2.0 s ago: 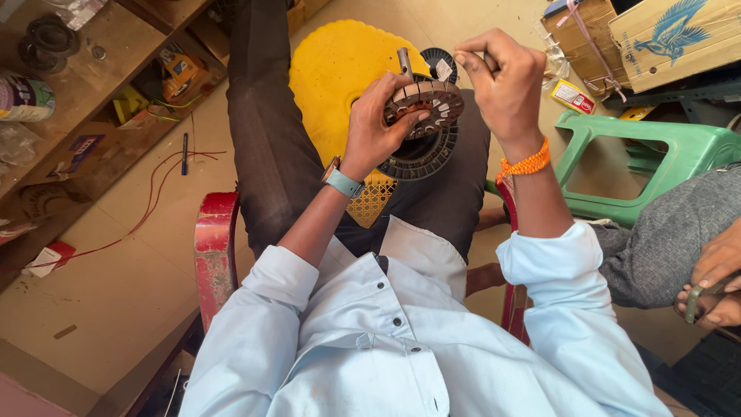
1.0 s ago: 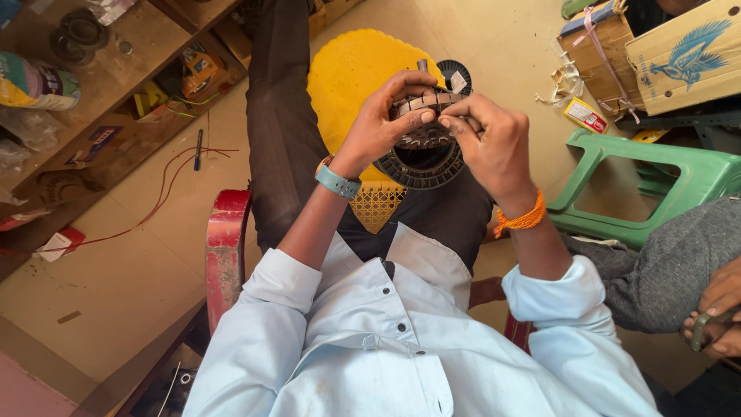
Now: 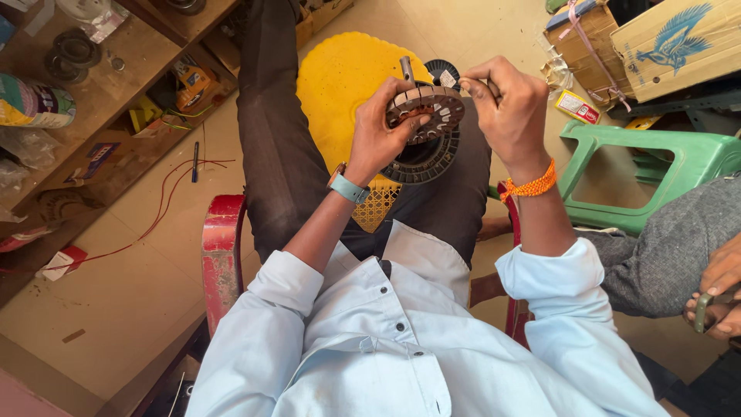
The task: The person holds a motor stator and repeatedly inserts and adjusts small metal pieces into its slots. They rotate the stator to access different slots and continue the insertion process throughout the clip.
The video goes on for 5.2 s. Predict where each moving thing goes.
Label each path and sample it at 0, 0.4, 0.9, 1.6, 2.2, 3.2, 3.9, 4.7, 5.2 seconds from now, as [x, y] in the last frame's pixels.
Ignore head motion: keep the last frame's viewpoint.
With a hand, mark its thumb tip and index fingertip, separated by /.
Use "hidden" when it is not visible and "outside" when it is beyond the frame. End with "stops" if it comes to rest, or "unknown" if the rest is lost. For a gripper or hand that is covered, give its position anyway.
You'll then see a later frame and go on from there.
small thin dark metal tool: [492, 88] hidden hidden hidden [490, 105] hidden hidden hidden hidden
left hand: [427, 119]/[414, 91] [432, 115]/[408, 57] [414, 97]/[416, 52] [429, 125]/[425, 99] [425, 125]/[407, 99] [424, 110]/[377, 44] [424, 118]/[418, 74] [409, 118]/[388, 79] [424, 137]/[403, 89]
right hand: [468, 77]/[474, 78] [437, 63]/[438, 57] [432, 77]/[432, 68] [429, 154]/[433, 152] [467, 97]/[472, 100] [410, 67]/[417, 55] [443, 115]/[452, 110] [419, 141]/[429, 141] [428, 186]/[431, 188]

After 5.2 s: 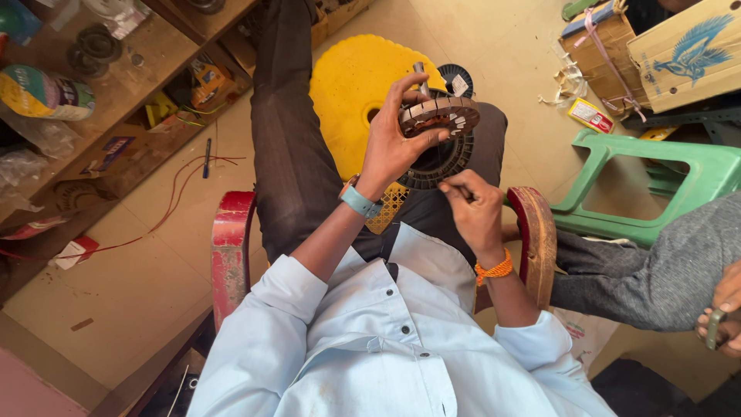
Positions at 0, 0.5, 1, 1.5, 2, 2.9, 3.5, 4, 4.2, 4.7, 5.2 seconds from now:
small thin dark metal tool: hidden [509, 83] [496, 52] [437, 30] [496, 113] [496, 87] [489, 79] [482, 71] [492, 92] [512, 135] [495, 67]
left hand: [443, 134]/[424, 85] [435, 118]/[415, 98] [439, 116]/[416, 94] [430, 110]/[396, 47] [425, 115]/[421, 71] [434, 115]/[418, 91] [441, 110]/[412, 70] [427, 105]/[414, 55] [428, 102]/[420, 60] [436, 116]/[422, 87] [436, 114]/[422, 91]
right hand: [444, 183]/[447, 184] [482, 73]/[486, 73] [468, 50]/[474, 51] [415, 41]/[418, 37] [463, 105]/[470, 105] [473, 77]/[471, 78] [425, 53]/[428, 46] [455, 71]/[459, 67] [441, 133]/[442, 131] [488, 125]/[491, 125] [466, 61]/[472, 59]

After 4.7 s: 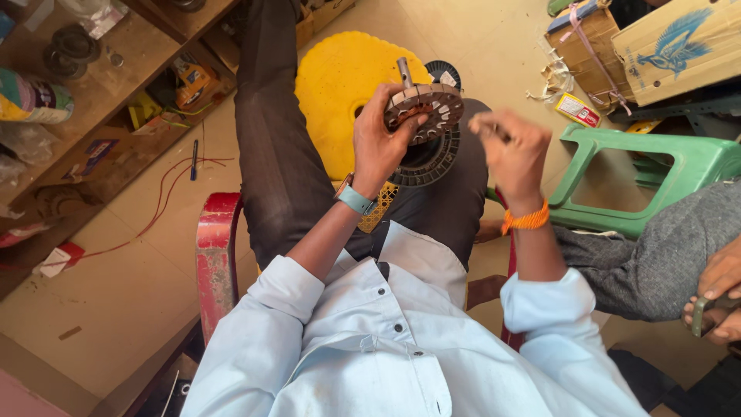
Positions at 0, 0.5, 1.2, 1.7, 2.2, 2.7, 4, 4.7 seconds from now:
small thin dark metal tool: [500, 132] [479, 63] [465, 49] [459, 107] [446, 174] [489, 78] hidden [468, 119]
left hand: [423, 115]/[407, 86] [422, 113]/[407, 90] [413, 109]/[391, 53] [411, 103]/[398, 59] [426, 129]/[406, 76] [421, 114]/[407, 89] [405, 112]/[394, 41] [406, 110]/[389, 44]
right hand: [476, 122]/[478, 122] [450, 59]/[456, 56] [429, 55]/[435, 51] [429, 104]/[436, 105] [429, 165]/[428, 162] [461, 66]/[462, 65] [408, 45]/[413, 41] [438, 112]/[446, 111]

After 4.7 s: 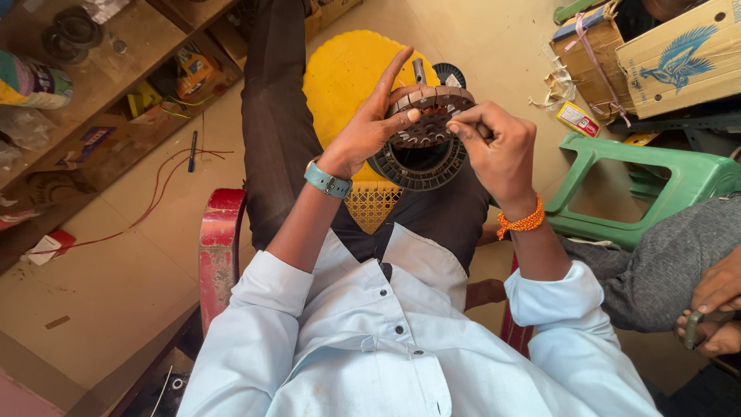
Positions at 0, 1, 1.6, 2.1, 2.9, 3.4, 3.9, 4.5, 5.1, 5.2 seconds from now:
small thin dark metal tool: [483, 130] hidden [496, 73] [503, 83] [515, 100] [510, 86] [504, 73] hidden hidden hidden
left hand: [420, 117]/[406, 49] [437, 135]/[406, 56] [435, 117]/[416, 92] [439, 114]/[403, 58] [423, 97]/[416, 50] [435, 121]/[422, 73] [435, 110]/[416, 87] [436, 108]/[417, 80] [437, 115]/[428, 45] [439, 121]/[426, 48]
right hand: [453, 121]/[461, 121] [438, 179]/[437, 178] [471, 63]/[471, 64] [421, 40]/[424, 34] [480, 91]/[486, 91] [446, 166]/[443, 163] [478, 65]/[478, 65] [435, 45]/[439, 37] [426, 24]/[433, 20] [419, 25]/[428, 20]

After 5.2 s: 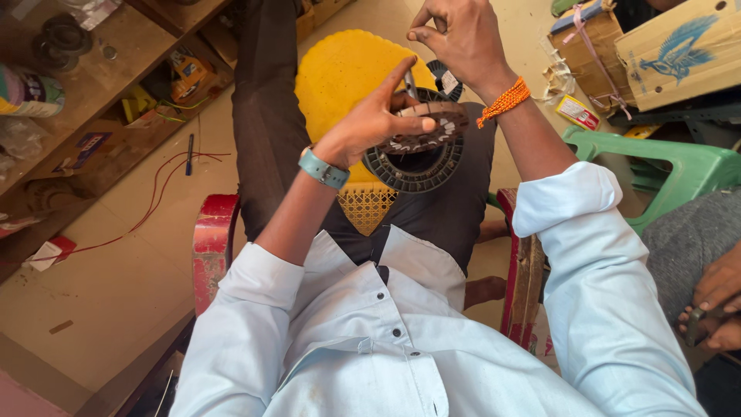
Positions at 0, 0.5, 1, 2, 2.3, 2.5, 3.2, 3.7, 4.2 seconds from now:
small thin dark metal tool: hidden [472, 33] [489, 156] [500, 151] [452, 231] [464, 199] [519, 57] stops
left hand: [431, 129]/[417, 56] [429, 122]/[427, 108] [427, 119]/[424, 103] [428, 131]/[404, 111] stops
right hand: [409, 33]/[418, 28] [441, 35]/[446, 35] [455, 148]/[460, 148] [478, 143]/[475, 141] [434, 222]/[436, 221] [484, 171]/[486, 174] [485, 43]/[502, 59] [491, 48]/[513, 61] [490, 53]/[496, 56]

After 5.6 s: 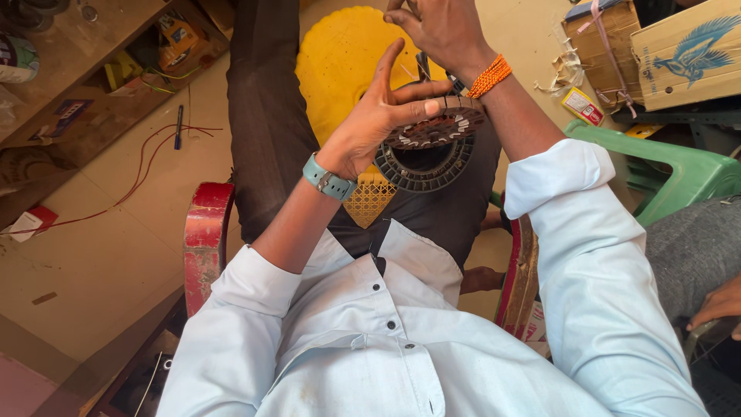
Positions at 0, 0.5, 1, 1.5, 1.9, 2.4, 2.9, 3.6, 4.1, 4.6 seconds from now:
left hand: [431, 106]/[396, 42] [429, 106]/[437, 84] [426, 101]/[429, 78] [424, 100]/[427, 79] [429, 110]/[427, 92] [428, 126]/[421, 97] [433, 126]/[421, 96] [437, 122]/[418, 97] [441, 122]/[417, 96] [428, 115]/[404, 43]
right hand: [387, 21]/[397, 14] [508, 93]/[518, 101] [507, 139]/[519, 145] [457, 203]/[467, 203] [421, 219]/[423, 219] [465, 176]/[456, 168] [462, 172]/[449, 175] [495, 75]/[500, 80] [450, 64]/[464, 58] [424, 60]/[437, 49]

